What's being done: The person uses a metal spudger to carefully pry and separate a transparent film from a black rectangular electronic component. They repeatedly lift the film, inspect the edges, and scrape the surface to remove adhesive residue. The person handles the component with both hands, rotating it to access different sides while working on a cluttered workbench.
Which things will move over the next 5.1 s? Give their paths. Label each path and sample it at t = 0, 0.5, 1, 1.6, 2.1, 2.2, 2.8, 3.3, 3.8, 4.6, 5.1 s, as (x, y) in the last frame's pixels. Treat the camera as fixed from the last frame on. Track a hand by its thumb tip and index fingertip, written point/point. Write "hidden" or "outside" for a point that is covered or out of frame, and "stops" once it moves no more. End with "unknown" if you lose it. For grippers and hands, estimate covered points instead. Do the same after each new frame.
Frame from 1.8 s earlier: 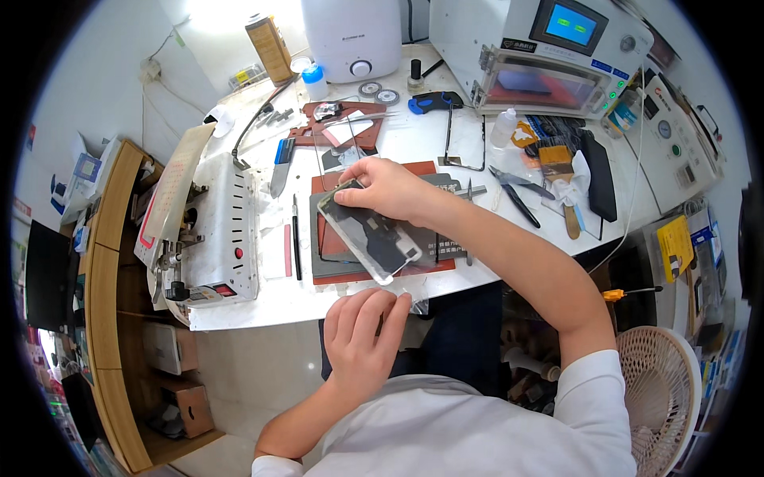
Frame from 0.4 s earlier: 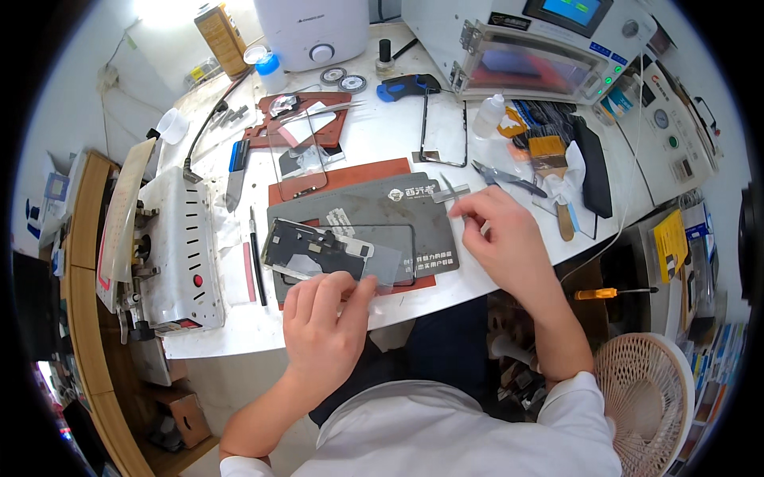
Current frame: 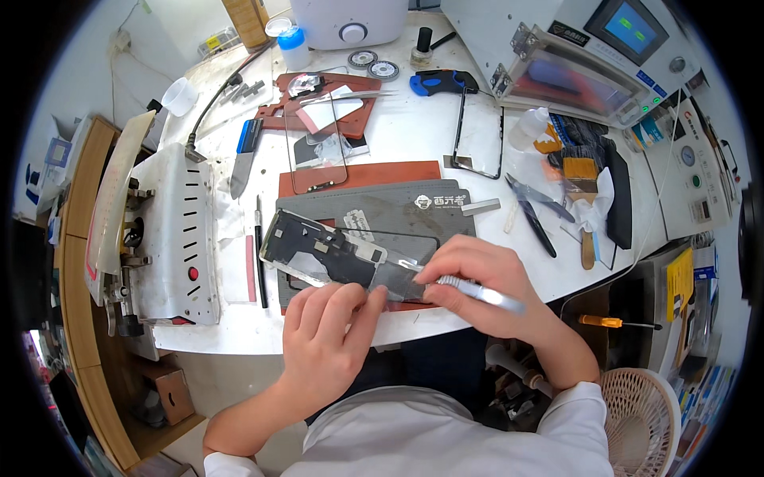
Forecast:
black phone display panel: (322, 254) (325, 248) (325, 247) (327, 246) stops
slim metal tweezers: (472, 290) (457, 293) (453, 292) (454, 294) (455, 294) (455, 294) (461, 295) (475, 302) (492, 309) (470, 289) (467, 293)
transparent plastic film: (395, 283) (395, 286) (395, 287) (394, 284) (396, 285) (396, 285) (402, 287) (407, 285) (409, 286) (407, 288) (402, 346)
left hand: (364, 319)/(374, 293) (370, 319)/(378, 294) (369, 321)/(378, 294) (368, 321)/(378, 292) (363, 319)/(381, 290) (364, 319)/(381, 288) (364, 319)/(383, 287) (364, 321)/(380, 287) (363, 322)/(381, 288) (366, 318)/(381, 288) (382, 338)/(399, 323)
right hand: (431, 297)/(420, 273) (426, 303)/(410, 285) (422, 298)/(412, 282) (427, 300)/(410, 283) (427, 292)/(416, 282) (429, 292)/(416, 282) (433, 293)/(422, 283) (450, 301)/(436, 291) (462, 305)/(450, 297) (432, 286)/(419, 268) (424, 276)/(406, 251)

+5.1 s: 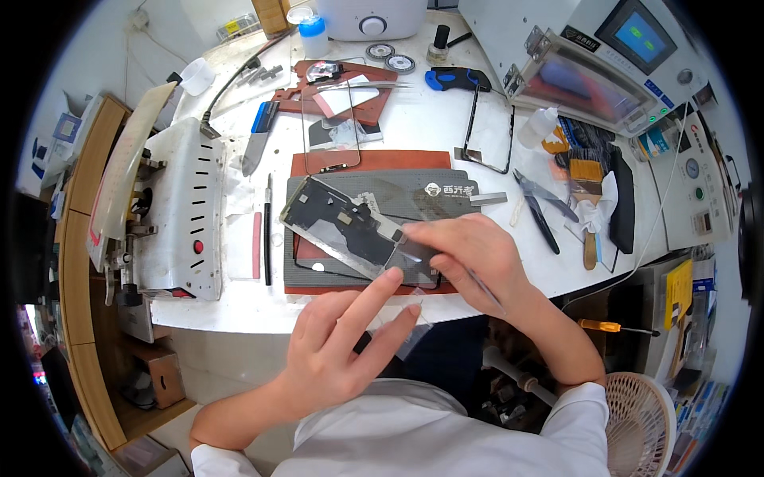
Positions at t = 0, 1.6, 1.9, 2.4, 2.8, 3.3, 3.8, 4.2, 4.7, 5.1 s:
black phone display panel: (343, 228) (343, 228) (343, 228) (343, 228) (343, 228) (339, 229) (288, 247) (369, 296) (369, 315) (367, 348)
slim metal tweezers: (473, 277) (394, 389) (390, 377) (519, 287) (505, 271) (500, 271) (502, 241) (507, 261) stops
transparent plastic film: (403, 330) (309, 366) (307, 333) (220, 216) (240, 248) stops
left hand: (384, 322)/(402, 307) (285, 386)/(295, 342) (273, 341)/(279, 327) (230, 246)/(227, 235) (236, 248)/(229, 220) (358, 296)/(376, 260) (312, 243)/(298, 205) (331, 289)/(295, 175) (288, 294)/(317, 250) (332, 348)/(336, 321)
right hand: (429, 262)/(414, 235) (332, 382)/(329, 364) (343, 357)/(343, 334) (495, 261)/(495, 242) (482, 243)/(485, 222) (479, 244)/(486, 226) (480, 234)/(495, 192) (407, 313)/(389, 266) (399, 325)/(384, 280) (386, 336)/(388, 305)

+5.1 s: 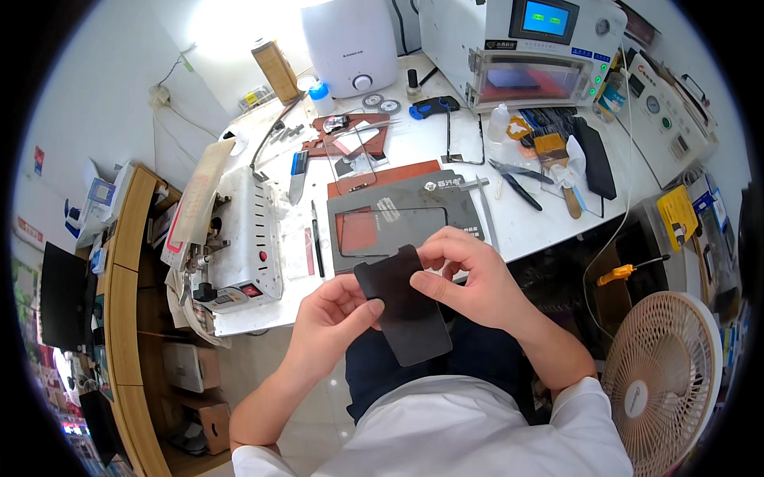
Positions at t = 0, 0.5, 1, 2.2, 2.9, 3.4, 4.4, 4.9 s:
black phone display panel: (402, 305) (406, 335) (405, 341) (389, 333) (389, 329) (393, 327) (415, 358) (414, 356)
steel razor blade: (474, 184) (474, 184) (474, 184) (471, 185) (451, 206) (425, 270) (421, 327) (423, 329)
left hand: (375, 306)/(376, 287) (375, 299)/(382, 276) (374, 298)/(377, 260) (380, 302)/(388, 291) (375, 297)/(384, 288) (380, 302)/(388, 285) (394, 332)/(405, 309) (400, 337)/(404, 309)
right hand: (413, 282)/(411, 263) (403, 314)/(401, 308) (402, 321)/(405, 318) (479, 187)/(477, 179) (455, 212)/(456, 203) (441, 279)/(438, 268) (426, 316)/(425, 310) (422, 322)/(425, 312)

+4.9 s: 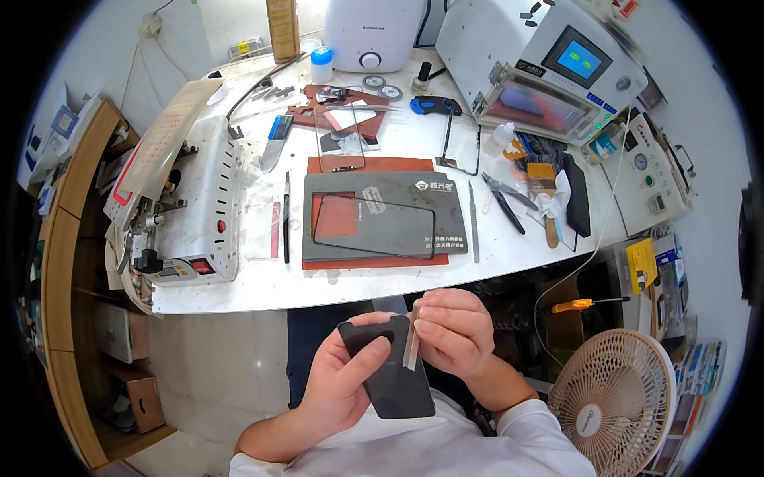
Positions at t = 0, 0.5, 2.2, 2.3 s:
black phone display panel: (388, 366) (391, 366) (410, 373) (409, 373)
left hand: (377, 345)/(382, 313) (379, 345)/(386, 313) (398, 356)/(396, 324) (398, 356)/(396, 325)
right hand: (399, 329)/(412, 321) (401, 326)/(415, 322) (410, 326)/(426, 324) (410, 326)/(427, 325)

